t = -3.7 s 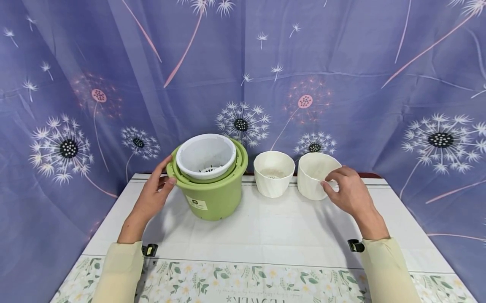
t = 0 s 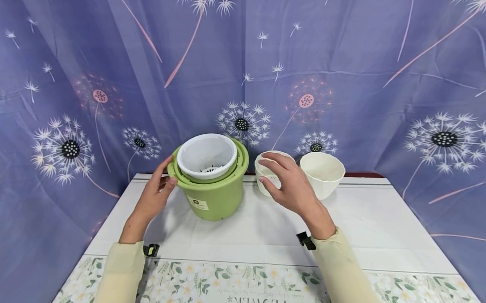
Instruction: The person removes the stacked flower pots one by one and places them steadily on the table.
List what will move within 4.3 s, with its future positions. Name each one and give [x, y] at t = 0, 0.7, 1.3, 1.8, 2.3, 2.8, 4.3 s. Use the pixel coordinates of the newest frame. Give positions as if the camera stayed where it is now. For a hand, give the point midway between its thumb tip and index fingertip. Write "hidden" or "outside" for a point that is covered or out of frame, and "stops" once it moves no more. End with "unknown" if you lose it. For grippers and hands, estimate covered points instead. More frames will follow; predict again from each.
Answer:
right hand: [262, 170] [243, 170] [230, 167] [225, 167] [222, 167] [218, 168] [220, 175]

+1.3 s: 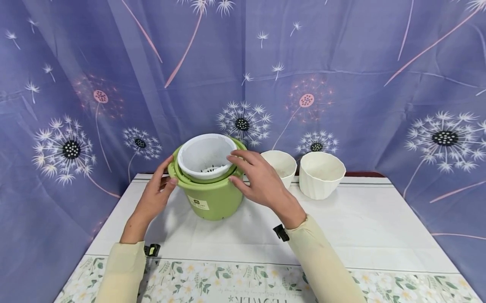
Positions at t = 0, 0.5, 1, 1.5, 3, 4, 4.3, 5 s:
right hand: [231, 167] [225, 167] [222, 167] [218, 168] [220, 175] [220, 172] [219, 171] [220, 168]

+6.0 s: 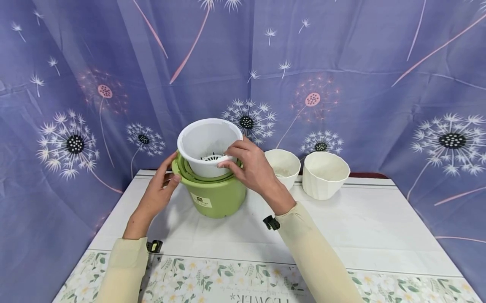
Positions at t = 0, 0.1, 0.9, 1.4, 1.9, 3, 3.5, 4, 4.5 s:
white plastic flower pot with drainage holes: [210, 149] [210, 148] [211, 143] [213, 140] [216, 136] [234, 129] [243, 128] [255, 130] [265, 131]
right hand: [224, 161] [224, 161] [224, 157] [228, 156] [231, 155] [249, 155] [259, 159] [270, 163] [280, 167]

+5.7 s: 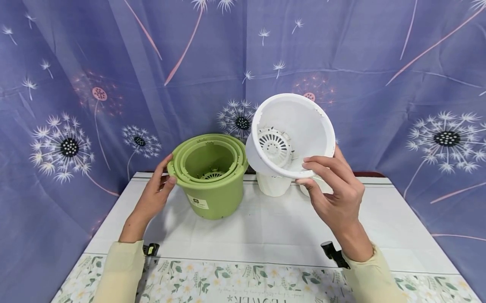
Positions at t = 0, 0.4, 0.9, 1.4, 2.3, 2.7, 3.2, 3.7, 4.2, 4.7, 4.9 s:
white plastic flower pot with drainage holes: [289, 136] [299, 136] [312, 135] [330, 132] [362, 129] [377, 131] [389, 136] [389, 143] [388, 148] [386, 155] [385, 158]
right hand: [304, 172] [313, 170] [324, 168] [341, 165] [371, 153] [382, 151] [393, 152] [395, 155] [394, 159] [391, 164] [390, 166]

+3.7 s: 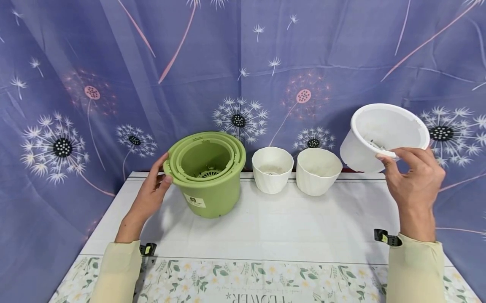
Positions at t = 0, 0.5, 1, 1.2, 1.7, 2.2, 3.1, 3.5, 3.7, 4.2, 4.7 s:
white plastic flower pot with drainage holes: [384, 139] [383, 145] [381, 151] [380, 154] [376, 159] [375, 163] [372, 168] stops
right hand: [389, 151] [388, 155] [386, 160] [385, 162] [382, 165] [380, 168] [379, 172] [379, 173] [379, 173] [377, 174] [380, 171]

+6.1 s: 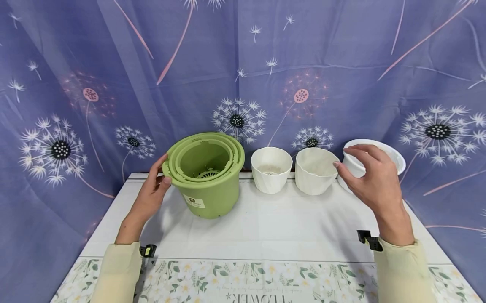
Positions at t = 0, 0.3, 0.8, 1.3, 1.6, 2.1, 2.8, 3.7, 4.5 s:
right hand: [342, 158] [330, 161] [304, 163] [281, 163] [271, 166] [254, 169] [239, 171] [229, 173] [225, 172]

